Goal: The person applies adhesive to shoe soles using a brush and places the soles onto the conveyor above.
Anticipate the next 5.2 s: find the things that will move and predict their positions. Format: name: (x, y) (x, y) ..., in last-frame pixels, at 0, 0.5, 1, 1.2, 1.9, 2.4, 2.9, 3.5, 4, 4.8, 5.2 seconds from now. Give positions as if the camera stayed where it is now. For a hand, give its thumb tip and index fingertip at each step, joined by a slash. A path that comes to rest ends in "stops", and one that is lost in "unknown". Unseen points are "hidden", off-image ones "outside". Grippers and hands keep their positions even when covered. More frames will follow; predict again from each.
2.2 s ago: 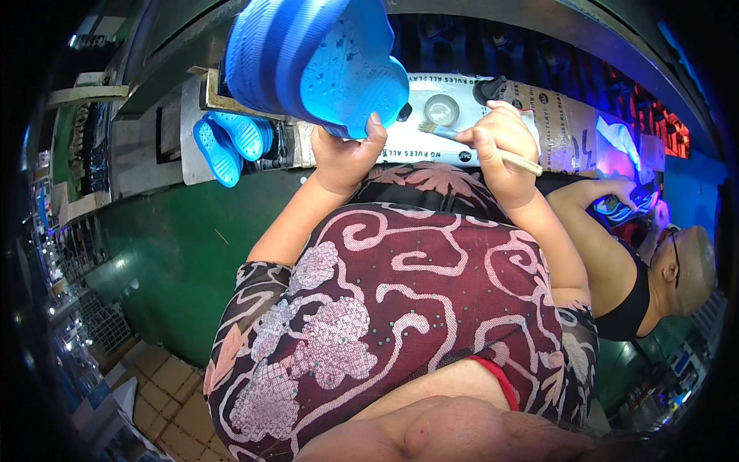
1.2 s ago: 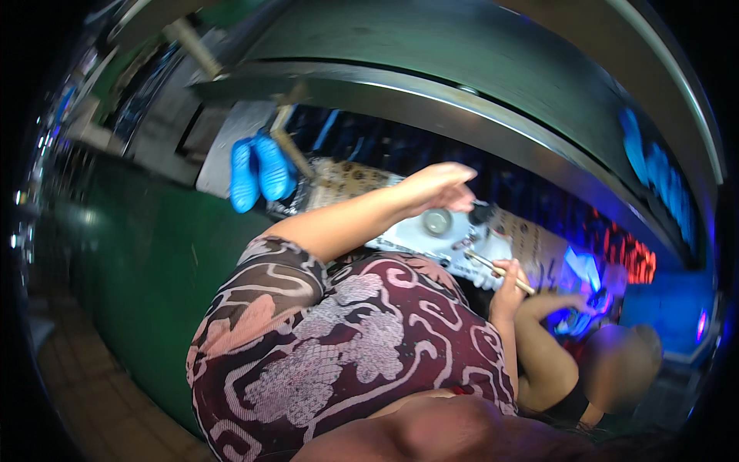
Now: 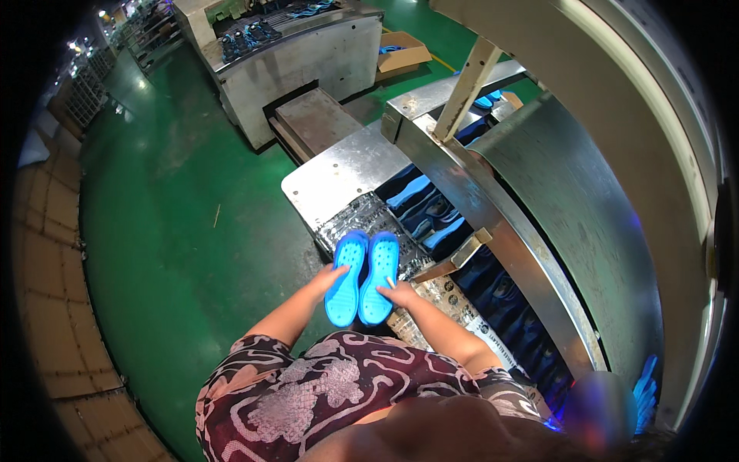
wooden-handled glue brush: (393, 284) (430, 336) (474, 339) (510, 383) (515, 418) (515, 426) (517, 421) (512, 421) (508, 418) (523, 418) (523, 443)
blue shoe sole: (379, 277) (422, 330) (446, 320) (446, 320) (461, 334) (509, 325) (516, 335) (514, 343) (514, 348) (525, 344) (577, 403)
blue shoe sole: (345, 278) (402, 336) (452, 316) (448, 318) (487, 367) stops
left hand: (348, 266)/(350, 268) (394, 334)/(390, 312) (411, 321)/(404, 297) (415, 330)/(421, 312) (437, 341)/(438, 335) (483, 374)/(488, 348) (482, 378)/(493, 355) (483, 380)/(494, 363) (487, 380)/(501, 368) (492, 375)/(501, 349) (549, 420)/(555, 396)
right hand: (377, 289)/(388, 284) (419, 341)/(426, 333) (469, 343)/(468, 339) (523, 376)/(511, 367) (523, 417)/(515, 411) (517, 422)/(512, 418) (518, 415)/(513, 415) (511, 416)/(508, 414) (510, 413)/(505, 412) (526, 412)/(522, 412) (532, 438)/(523, 434)

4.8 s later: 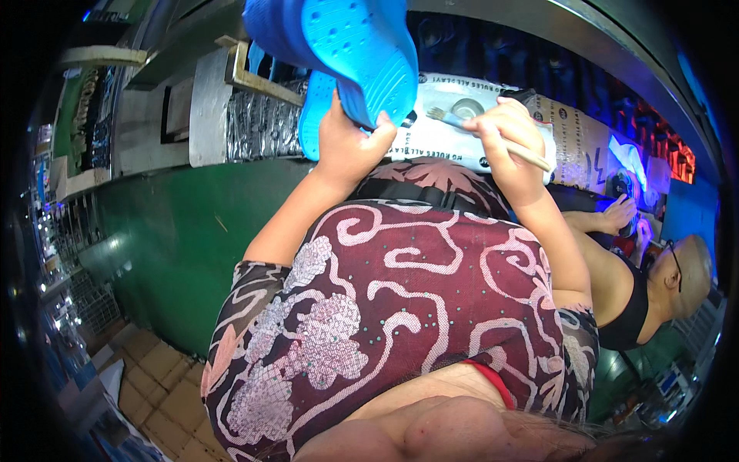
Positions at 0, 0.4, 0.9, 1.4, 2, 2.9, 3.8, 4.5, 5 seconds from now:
wooden-handled glue brush: (490, 137) (553, 178) (536, 179) (498, 133) (487, 126) (517, 130) (476, 120) (463, 135) (471, 133)
blue shoe sole: (346, 55) (532, 53) hidden hidden hidden hidden hidden hidden hidden
blue shoe sole: (314, 118) (314, 118) (314, 118) (314, 115) (299, 123) (363, 21) (386, 28) (370, 38) (365, 43)
left hand: (386, 117)/(365, 84) (495, 109)/(508, 76) (474, 27)/(486, 38) (300, 141)/(286, 134) (300, 156)/(306, 144) (386, 95)/(357, 58) (384, 108)/(358, 61) (386, 109)/(357, 66) (385, 112)/(353, 66)
right hand: (482, 126)/(480, 130) (557, 162)/(541, 163) (545, 167)/(528, 168) (498, 126)/(493, 131) (482, 123)/(482, 122) (531, 115)/(509, 118) (466, 111)/(471, 117) (450, 126)/(458, 129) (452, 121)/(460, 127)

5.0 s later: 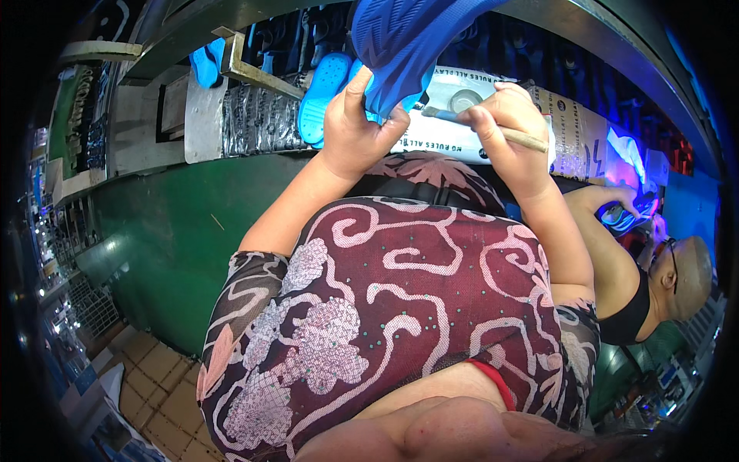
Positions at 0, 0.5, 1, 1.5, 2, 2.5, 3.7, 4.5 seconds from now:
wooden-handled glue brush: (483, 127) (497, 128) (554, 132) (539, 121) (551, 158) (537, 144) (507, 128) (489, 131)
blue shoe sole: (406, 46) (423, 44) (344, 110) (413, 101) hidden hidden hidden hidden
blue shoe sole: (362, 103) (362, 103) (362, 103) (357, 103) (353, 102) (348, 102) (335, 48) (373, 35)
left hand: (399, 104)/(372, 60) (397, 104)/(375, 60) (337, 128)/(347, 124) (360, 121)/(382, 111) outside/(610, 4) (334, 99)/(328, 87) (374, 113)/(357, 85) (395, 110)/(376, 72)
right hand: (465, 115)/(472, 120) (480, 116)/(487, 118) (576, 117)/(556, 118) (556, 107)/(537, 114) (570, 148)/(548, 150) (550, 130)/(532, 135) (507, 111)/(493, 119) (472, 119)/(477, 128)

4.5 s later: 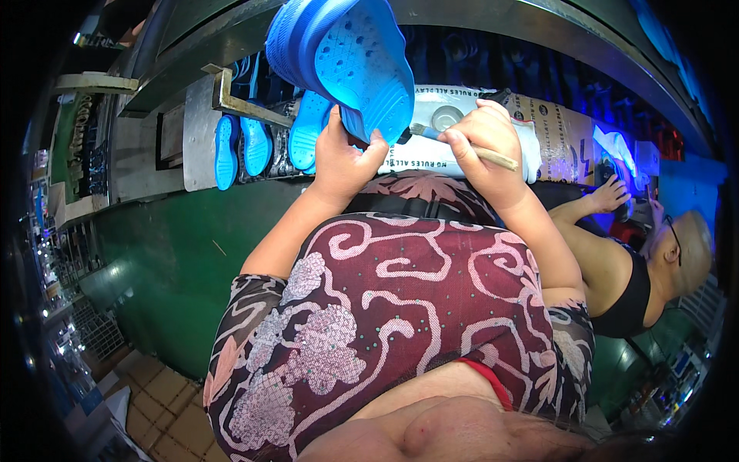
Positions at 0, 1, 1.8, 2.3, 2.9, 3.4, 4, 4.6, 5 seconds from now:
wooden-handled glue brush: (464, 144) (465, 151) (528, 171) (502, 153) (500, 150) (451, 155) (458, 149) (446, 157) (450, 159)
blue shoe sole: (307, 132) (307, 132) (303, 126) (303, 126) (292, 134) (324, 81) (338, 84) (328, 84) (327, 88)
left hand: (377, 134)/(356, 99) (379, 124)/(369, 108) outside (300, 141)/(281, 126) (317, 158)/(315, 148) (360, 139)/(339, 107) (362, 139)/(343, 108) (367, 135)/(344, 109) (369, 134)/(340, 108)
right hand: (446, 135)/(452, 143) (456, 137)/(455, 144) (543, 159)/(522, 162) (510, 136)/(493, 143) (508, 128)/(490, 139) (442, 142)/(439, 151) (442, 140)/(451, 147) (431, 151)/(440, 154) (437, 152)/(439, 156)

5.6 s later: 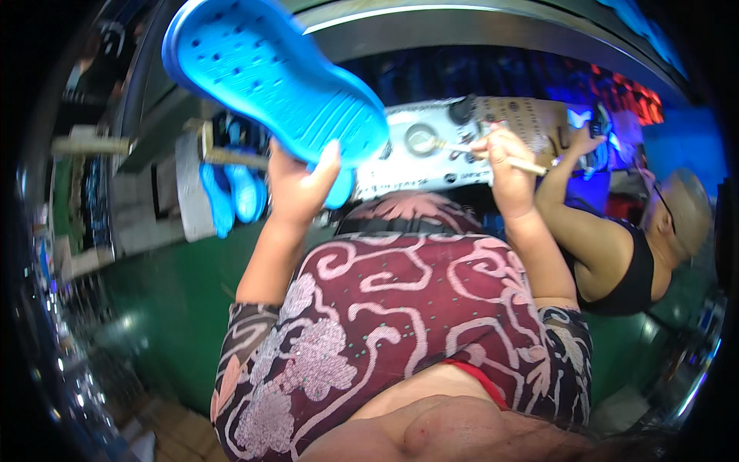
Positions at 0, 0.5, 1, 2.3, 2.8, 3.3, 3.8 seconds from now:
wooden-handled glue brush: (490, 156) (498, 175) (484, 174) (444, 141) (427, 167) (416, 164) (407, 169)
blue shoe sole: (277, 83) outside outside hidden hidden hidden hidden
blue shoe sole: hidden hidden (291, 170) (249, 177) (293, 114) (291, 120) (294, 120)
left hand: (337, 141)/(317, 114) outside (304, 197)/(306, 206) (300, 206)/(290, 189) (336, 165)/(320, 148) (336, 170)/(316, 146) (337, 171)/(319, 152)
right hand: (487, 140)/(477, 148) (504, 158)/(488, 166) (487, 161)/(473, 168) (435, 137)/(435, 141) (424, 156)/(417, 159) (406, 154)/(404, 161) (393, 163)/(398, 166)

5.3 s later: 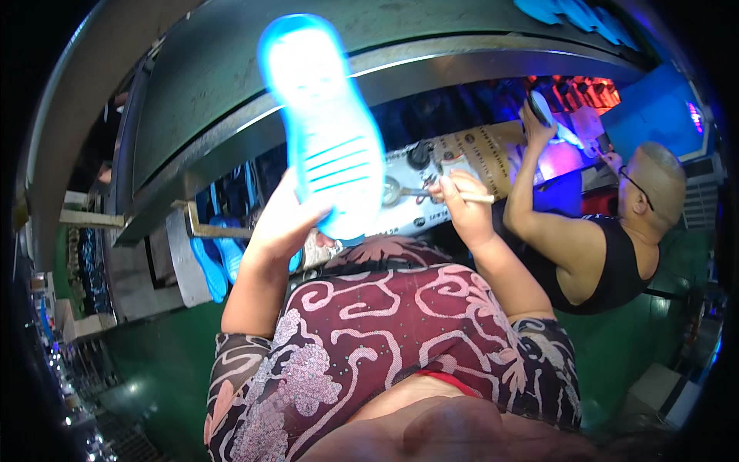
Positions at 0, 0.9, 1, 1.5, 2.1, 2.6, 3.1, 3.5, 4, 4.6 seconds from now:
wooden-handled glue brush: (446, 194) (436, 198) (437, 196) (438, 193) (427, 190) (378, 216) (380, 213) (377, 221) (378, 219) (448, 194)
blue shoe sole: (326, 129) outside outside outside outside hidden hidden hidden hidden hidden
blue shoe sole: (293, 261) (285, 229) (290, 224) (299, 216) (272, 243) (268, 193) (278, 193) (273, 193) (288, 195) (265, 162)
left hand: (338, 198)/(338, 150) (282, 252)/(278, 258) (291, 247)/(292, 254) (304, 233)/(284, 235) (306, 262)/(293, 250) (311, 231)/(288, 213) (312, 234)/(290, 212) (311, 233)/(288, 216) (315, 231)/(294, 217) (300, 217)/(275, 179)
right hand: (442, 181)/(438, 194) (436, 184)/(426, 195) (434, 183)/(426, 194) (435, 179)/(429, 191) (432, 170)/(420, 185) (367, 211)/(372, 217) (370, 211)/(372, 214) (363, 226)/(371, 224) (363, 221)/(368, 220) (444, 181)/(435, 189)

